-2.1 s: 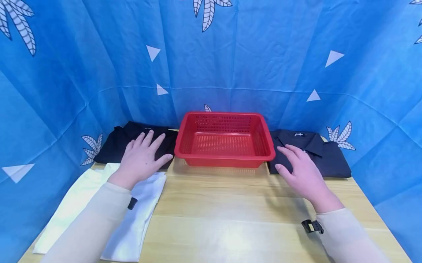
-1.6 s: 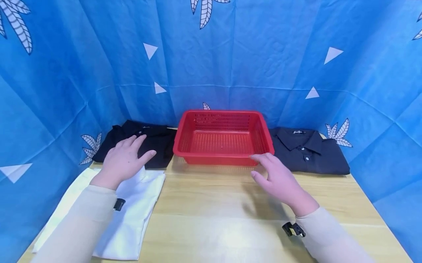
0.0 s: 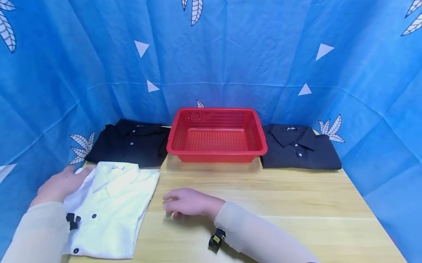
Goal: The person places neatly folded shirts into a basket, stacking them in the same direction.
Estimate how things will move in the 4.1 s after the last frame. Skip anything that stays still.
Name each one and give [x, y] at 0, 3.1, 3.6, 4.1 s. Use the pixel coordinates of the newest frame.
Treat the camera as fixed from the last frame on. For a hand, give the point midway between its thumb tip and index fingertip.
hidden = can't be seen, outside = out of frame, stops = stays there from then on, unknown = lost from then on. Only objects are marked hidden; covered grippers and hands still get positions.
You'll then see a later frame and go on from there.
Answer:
white folded shirt: [104, 207] [110, 197] [118, 177] [139, 161]
right hand: [160, 205] [146, 188] [154, 166] [175, 147]

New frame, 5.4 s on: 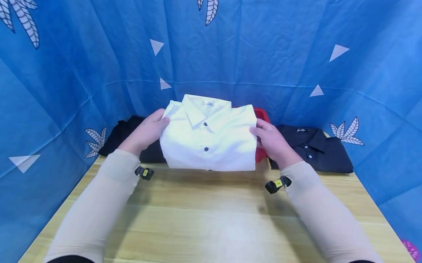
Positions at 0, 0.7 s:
white folded shirt: [208, 135] [222, 123]
left hand: [168, 115] [184, 99]
right hand: [245, 123] [258, 111]

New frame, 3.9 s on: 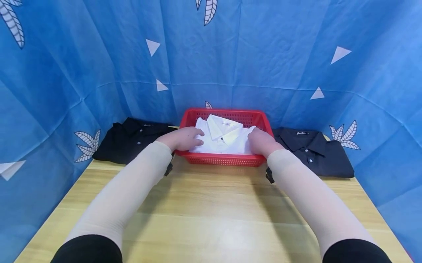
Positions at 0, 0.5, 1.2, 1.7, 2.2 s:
left hand: [201, 141] [186, 135] [143, 135] [134, 141] [162, 149]

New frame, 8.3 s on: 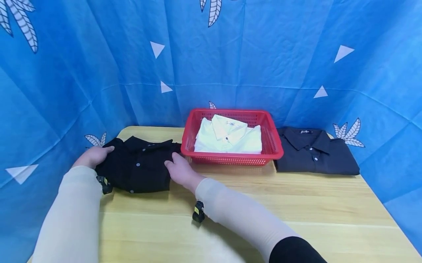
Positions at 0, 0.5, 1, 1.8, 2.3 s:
black folded shirt: [138, 165] [131, 159] [140, 147] [185, 129] hidden
right hand: [165, 156] [157, 156] [173, 143] [218, 121] unknown

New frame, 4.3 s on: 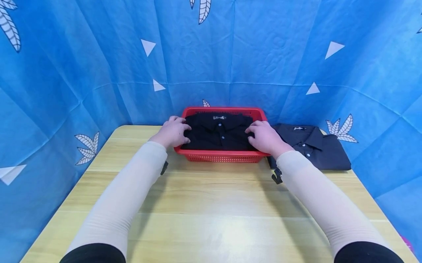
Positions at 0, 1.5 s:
left hand: [187, 135] [242, 160]
right hand: [246, 134] [299, 137]

